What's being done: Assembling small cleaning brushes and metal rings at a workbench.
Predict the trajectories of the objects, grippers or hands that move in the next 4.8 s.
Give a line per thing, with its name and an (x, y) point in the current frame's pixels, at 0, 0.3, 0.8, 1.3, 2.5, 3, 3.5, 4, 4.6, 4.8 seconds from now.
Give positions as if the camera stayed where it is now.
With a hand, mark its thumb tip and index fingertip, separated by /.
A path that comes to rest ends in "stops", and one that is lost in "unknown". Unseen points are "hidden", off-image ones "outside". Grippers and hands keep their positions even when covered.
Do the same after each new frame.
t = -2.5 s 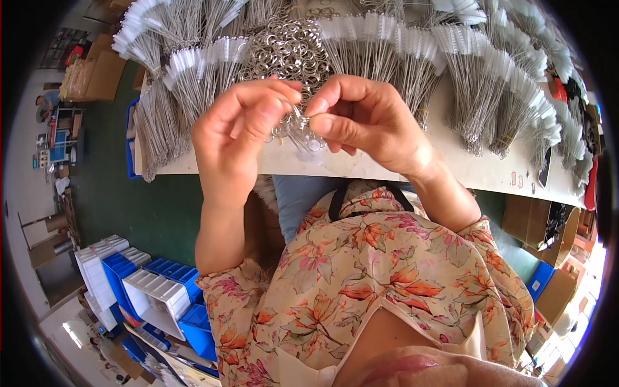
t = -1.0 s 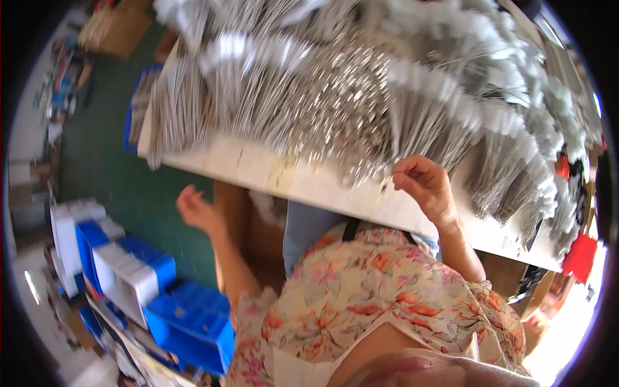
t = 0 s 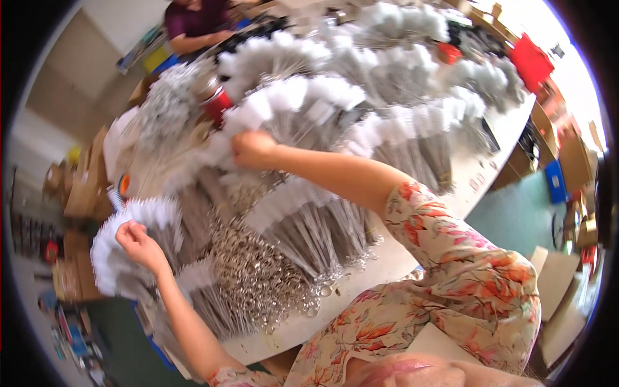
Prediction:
bunch of white wire brushes: hidden (263, 43) (359, 58) (361, 56) (406, 26) (282, 244) (337, 276) (341, 292) (425, 224) (411, 241)
left hand: (130, 222)/(130, 223) (186, 207)/(180, 212) (137, 221)/(140, 220) (214, 306)/(210, 297) (214, 325)/(224, 318) (305, 252)/(294, 235) (341, 261)/(335, 254) (348, 306)/(316, 278) (278, 275)/(276, 274) (272, 252)/(267, 250)
right hand: (240, 158)/(240, 153) (277, 71)/(273, 69) (356, 77)/(357, 74) (355, 71)/(354, 69) (404, 27)/(404, 34) (289, 273)/(274, 253) (323, 219)/(310, 227) (335, 293)/(328, 290) (385, 259)/(386, 257) (370, 277)/(369, 273)

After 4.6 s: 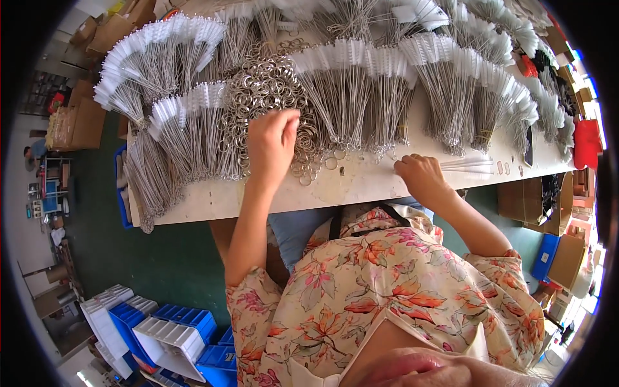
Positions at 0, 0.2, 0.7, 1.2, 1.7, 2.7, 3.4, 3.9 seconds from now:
bunch of white wire brushes: (450, 165) (432, 170) (332, 140) (397, 136) (321, 148) (367, 173) (369, 179) (369, 179)
metal ring: hidden (298, 100) (313, 126) (320, 144) (305, 138) (313, 198) (313, 204) (313, 204)
left hand: (298, 119)/(298, 116) (301, 102)/(298, 97) (306, 119)/(306, 123) (312, 144)/(316, 128) (301, 148)/(295, 120) (208, 122)/(199, 126) (203, 122)/(197, 125) (144, 175)/(143, 177)
right hand: (402, 172)/(403, 171) (382, 177)/(382, 175) (338, 128)/(330, 131) (342, 166)/(332, 157) (331, 135)/(321, 138) (334, 199)/(325, 196) (373, 85)/(377, 80) (489, 80)/(488, 78)

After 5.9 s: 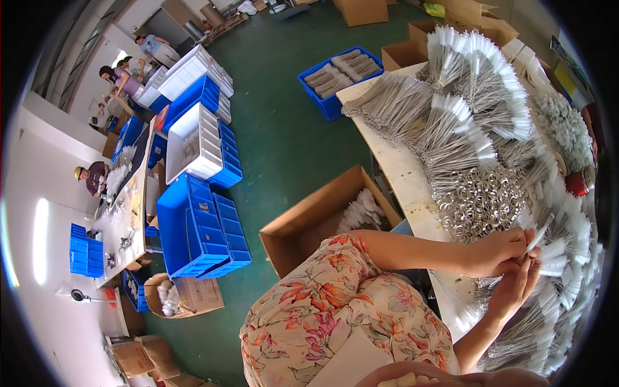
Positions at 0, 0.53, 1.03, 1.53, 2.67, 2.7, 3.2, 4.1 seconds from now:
bunch of white wire brushes: (458, 305) (458, 305) (458, 305) (458, 305) (454, 252) (454, 252) (465, 249) (459, 248)
metal ring: hidden hidden hidden hidden (465, 250) (465, 250) (473, 243) (483, 219)
bunch of thin wire brushes: (540, 250) (495, 293) (486, 296) (478, 320) (458, 285) (458, 285) (462, 269) (478, 241)
left hand: (521, 273)/(533, 255) (515, 276)/(519, 267) (500, 306)/(537, 249) (458, 285)/(463, 267) (459, 250)/(469, 249) (459, 248)/(471, 248) (465, 245)/(481, 236) (481, 215)/(499, 208)
right hand: (530, 266)/(532, 243) (534, 264)/(524, 253) (498, 272)/(493, 273) (482, 320)/(479, 323) (466, 266)/(460, 268) (466, 266)/(460, 268) (468, 260)/(462, 259) (485, 235)/(484, 229)

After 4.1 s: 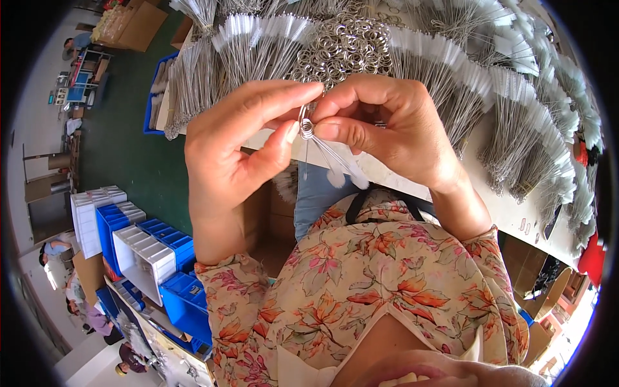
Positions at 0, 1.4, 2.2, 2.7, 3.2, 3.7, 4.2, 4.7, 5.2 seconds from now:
bunch of white wire brushes: (331, 158) (206, 206) (285, 179) hidden hidden hidden hidden hidden hidden
metal ring: (305, 116) (204, 150) hidden hidden hidden hidden hidden hidden hidden
bunch of thin wire brushes: (324, 145) (219, 194) (286, 179) hidden hidden hidden hidden hidden hidden
bunch of white wire brushes: hidden hidden hidden hidden hidden outside (551, 65) (580, 105) (546, 80)
left hand: (294, 119)/(303, 87) (185, 151)/(198, 139) (308, 184)/(307, 183) (174, 131)/(176, 125) outside outside outside outside (321, 49)/(336, 56)
right hand: (325, 130)/(320, 122) (290, 155)/(286, 148) (338, 164)/(336, 160) (370, 134)/(363, 125) (438, 9)/(434, 6) outside (548, 72)/(545, 67) (574, 100)/(575, 103) unknown

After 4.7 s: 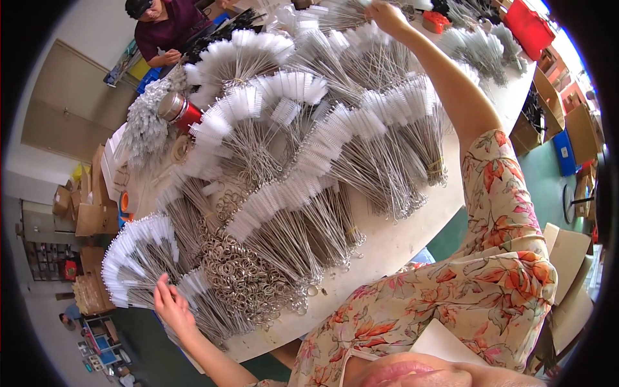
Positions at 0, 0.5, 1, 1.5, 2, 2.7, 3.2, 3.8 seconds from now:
bunch of white wire brushes: (368, 10) (321, 77) (238, 238) (294, 265) (333, 282) (338, 267) (341, 257) (314, 274)
metal ring: hidden hidden hidden hidden hidden hidden (252, 280) (284, 284)
left hand: (158, 286)/(164, 279) (215, 306)/(225, 296) (257, 281)/(241, 279) (262, 325)/(238, 313) (295, 325)/(286, 320) (281, 277)/(275, 280) (257, 302)/(260, 302) (271, 312)/(272, 306)
right hand: (361, 17)/(365, 18) outside/(83, 364) (245, 276)/(235, 271) (249, 251)/(245, 258) (288, 306)/(298, 305) (363, 244)/(372, 241) (310, 284)/(313, 285) (288, 301)/(285, 302)

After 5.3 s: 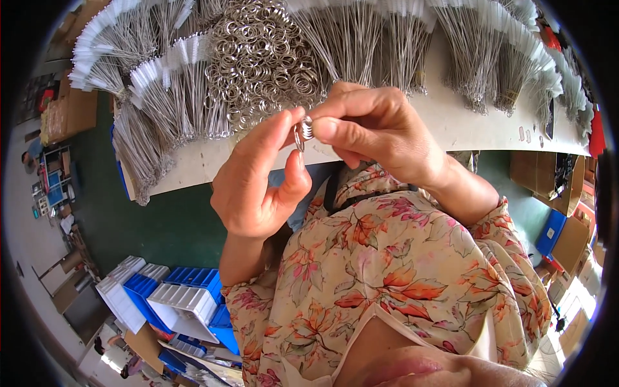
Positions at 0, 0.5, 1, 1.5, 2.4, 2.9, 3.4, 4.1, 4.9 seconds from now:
bunch of white wire brushes: (314, 134) (311, 132) (310, 143) (387, 132) (374, 135) stops
metal ring: (299, 136) (299, 129) (297, 132) (312, 150) stops
bunch of thin wire brushes: hidden hidden hidden hidden (180, 71) (183, 61) (119, 143) (109, 142) (186, 57)
left hand: (296, 146)/(284, 111) (299, 139)/(270, 101) (293, 142)/(251, 97) (190, 77)/(184, 77) (192, 79)/(188, 84) (184, 70)/(180, 72) (133, 150)/(128, 154) (120, 150)/(121, 155) (167, 87)/(189, 69)
right hand: (324, 127)/(310, 131) (314, 125)/(306, 129) (315, 141)/(316, 141) (328, 153)/(321, 147) (390, 2)/(387, 2) (480, 36)/(486, 35) (524, 46)/(518, 46) (537, 72)/(539, 76) unknown

